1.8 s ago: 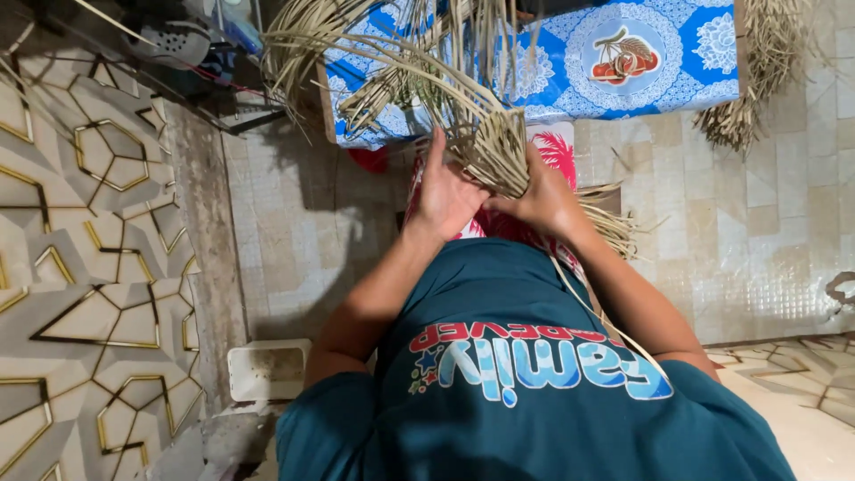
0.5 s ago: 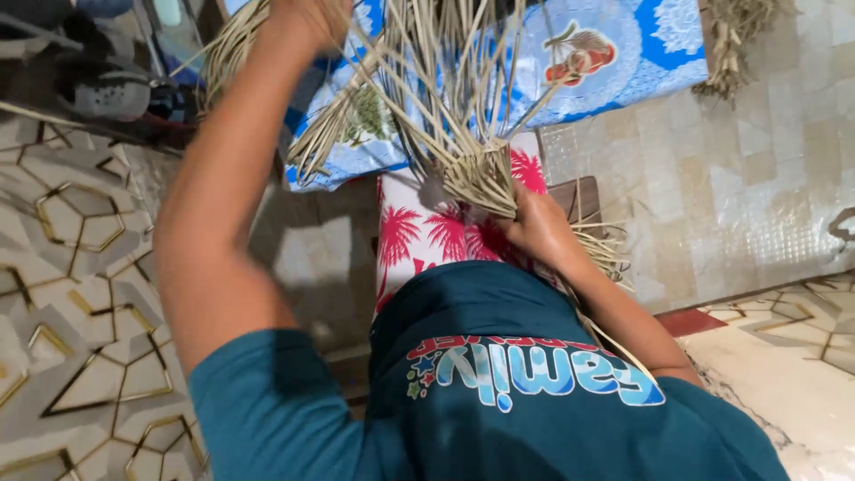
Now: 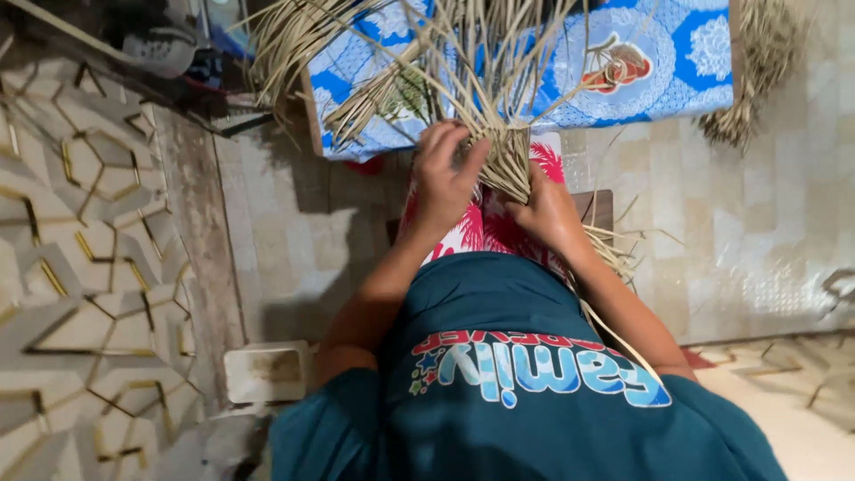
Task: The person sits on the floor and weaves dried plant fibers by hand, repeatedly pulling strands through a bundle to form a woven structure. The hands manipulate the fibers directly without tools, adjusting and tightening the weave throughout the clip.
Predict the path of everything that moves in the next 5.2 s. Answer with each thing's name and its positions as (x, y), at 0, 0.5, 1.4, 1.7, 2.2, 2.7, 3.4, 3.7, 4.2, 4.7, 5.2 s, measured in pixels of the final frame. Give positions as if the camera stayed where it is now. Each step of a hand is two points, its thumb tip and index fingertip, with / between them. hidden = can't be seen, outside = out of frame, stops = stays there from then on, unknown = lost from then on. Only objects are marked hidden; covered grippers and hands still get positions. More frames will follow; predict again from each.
partly woven dried fiber bundle: (502, 150) (499, 132) (493, 152) stops
single long dried fiber strand: hidden hidden hidden hidden hidden hidden hidden hidden (493, 226) (493, 224) (435, 194)
left hand: (483, 142)/(471, 134) (477, 113)/(470, 122) (332, 131)/(335, 130) (349, 141)/(351, 138) (335, 133)/(335, 118) (345, 125)/(344, 121) unknown
right hand: (502, 205)/(515, 171) (606, 326)/(600, 308) (470, 150)/(442, 134) (424, 115)/(406, 108) (427, 105)/(383, 68) (427, 107)/(388, 71) (433, 102)/(386, 69) (392, 110)/(347, 74) (499, 250)/(492, 223) (500, 244)/(503, 244) (525, 248)/(524, 255)

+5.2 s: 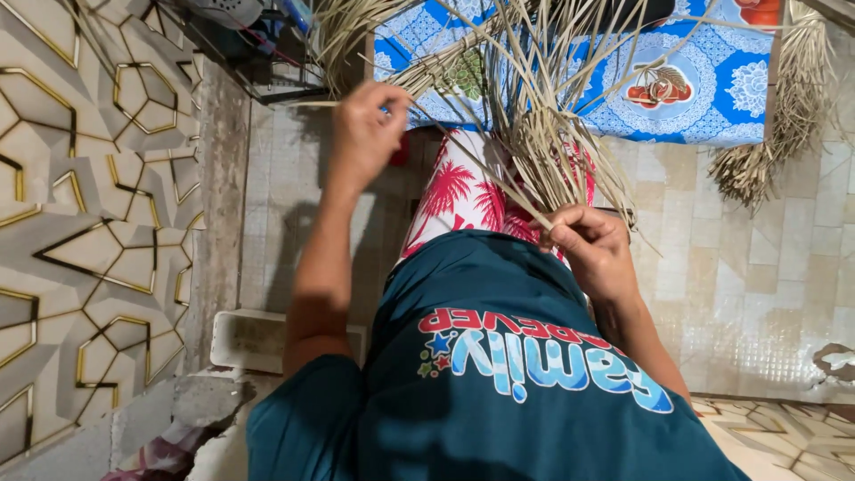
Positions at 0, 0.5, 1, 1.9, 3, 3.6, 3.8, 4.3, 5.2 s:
single long dried fiber strand: (474, 163) (537, 200) (512, 171) (424, 138) (454, 158) (492, 171) (494, 172) (490, 179) (520, 206)
left hand: (399, 105)/(412, 105) (533, 225)/(553, 199) (513, 182)/(523, 172) (279, 37)/(286, 30) (490, 226)/(496, 226) (499, 158)/(487, 182) (459, 128)/(455, 147) (290, 77)/(293, 81) (526, 273)/(512, 277)
right hand: (552, 228)/(548, 237) (553, 207)/(545, 216) (542, 214)/(536, 219) (561, 246)/(562, 255) (527, 210)/(523, 205) (531, 219)/(531, 221) (553, 230)/(548, 232) (695, 283)/(685, 299) (527, 251)/(536, 237)

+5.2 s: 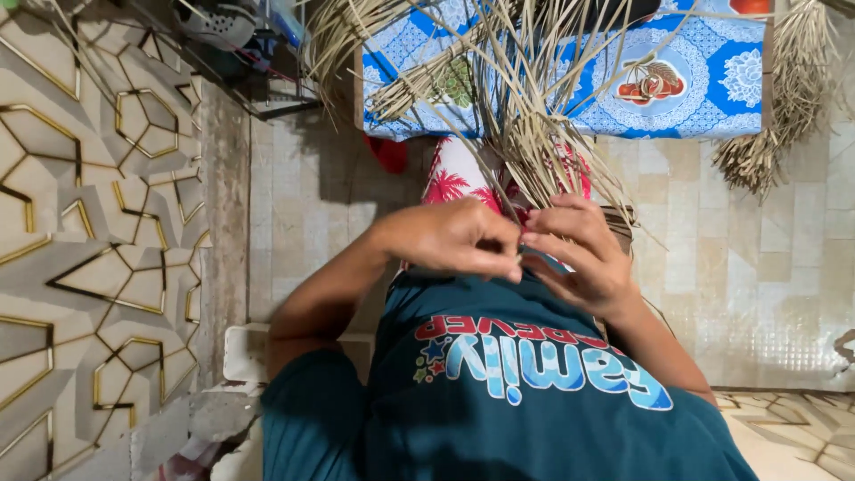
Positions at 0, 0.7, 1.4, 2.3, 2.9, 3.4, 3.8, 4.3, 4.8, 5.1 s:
single long dried fiber strand: (508, 207) (514, 224) (484, 200) (522, 231) (488, 188) (512, 175) (510, 170) (443, 152) (559, 181) (627, 202)
left hand: (518, 274)/(504, 279) (508, 231)/(510, 231) (388, 98)/(402, 98) (526, 245)/(538, 232) (439, 142)/(442, 145) (285, 43)/(281, 17) (529, 207)/(531, 196) (303, 112)/(306, 110) (546, 193)/(548, 213) (511, 245)/(507, 257)
right hand: (518, 252)/(525, 238) (523, 242)/(525, 237) (544, 274)/(538, 273) (529, 250)/(528, 249) (543, 254)/(541, 259) (562, 236)/(558, 234) (529, 211)/(529, 207) (698, 169)/(672, 180) (593, 221)/(511, 175) (794, 109)/(761, 115)

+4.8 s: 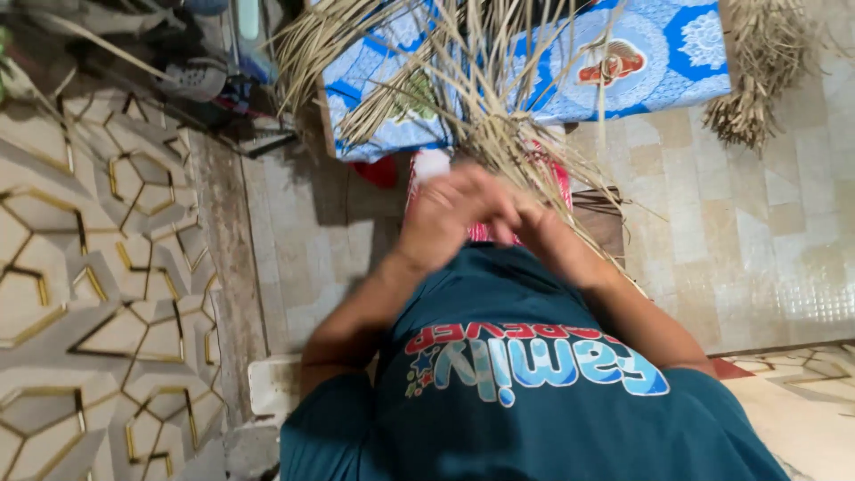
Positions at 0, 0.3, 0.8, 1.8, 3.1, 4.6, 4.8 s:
single long dried fiber strand: (514, 180) (592, 187) (570, 176) (592, 169) (486, 128) (493, 121) (493, 120)
left hand: (503, 194)/(509, 213) (488, 247)/(486, 259) (419, 284)/(426, 281) (544, 197)/(548, 189) (477, 132)/(478, 131) (472, 130)/(477, 131) (478, 129)/(481, 124)
right hand: (550, 215)/(472, 180) (740, 69)/(708, 79) (762, 13)/(730, 56) (560, 208)/(561, 186) (490, 125)/(496, 132) (511, 124)/(512, 114) (501, 136)/(507, 123)

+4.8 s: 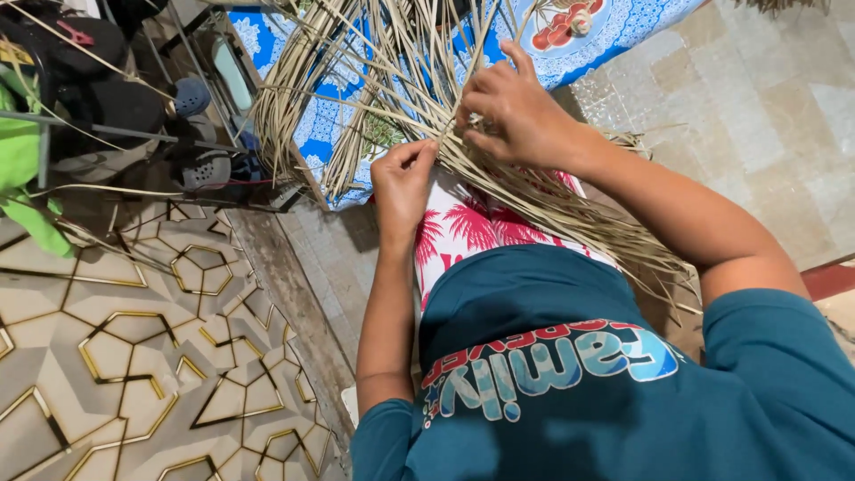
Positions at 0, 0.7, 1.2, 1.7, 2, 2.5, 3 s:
single long dried fiber strand: (448, 131) (447, 142) (475, 150) (482, 133) (479, 130) (476, 129) (429, 165)
left hand: (435, 146)/(437, 138) (434, 147)/(438, 148) (429, 153)/(436, 151) (429, 157)/(437, 157) (427, 155)/(431, 160) (433, 155)/(429, 144) (429, 157)/(431, 147)
right hand: (463, 142)/(463, 128) (452, 141)/(449, 130) (434, 147)/(439, 144) (437, 137)/(434, 145) (429, 143)/(431, 149) (428, 146)/(426, 147) (436, 159)/(436, 159)

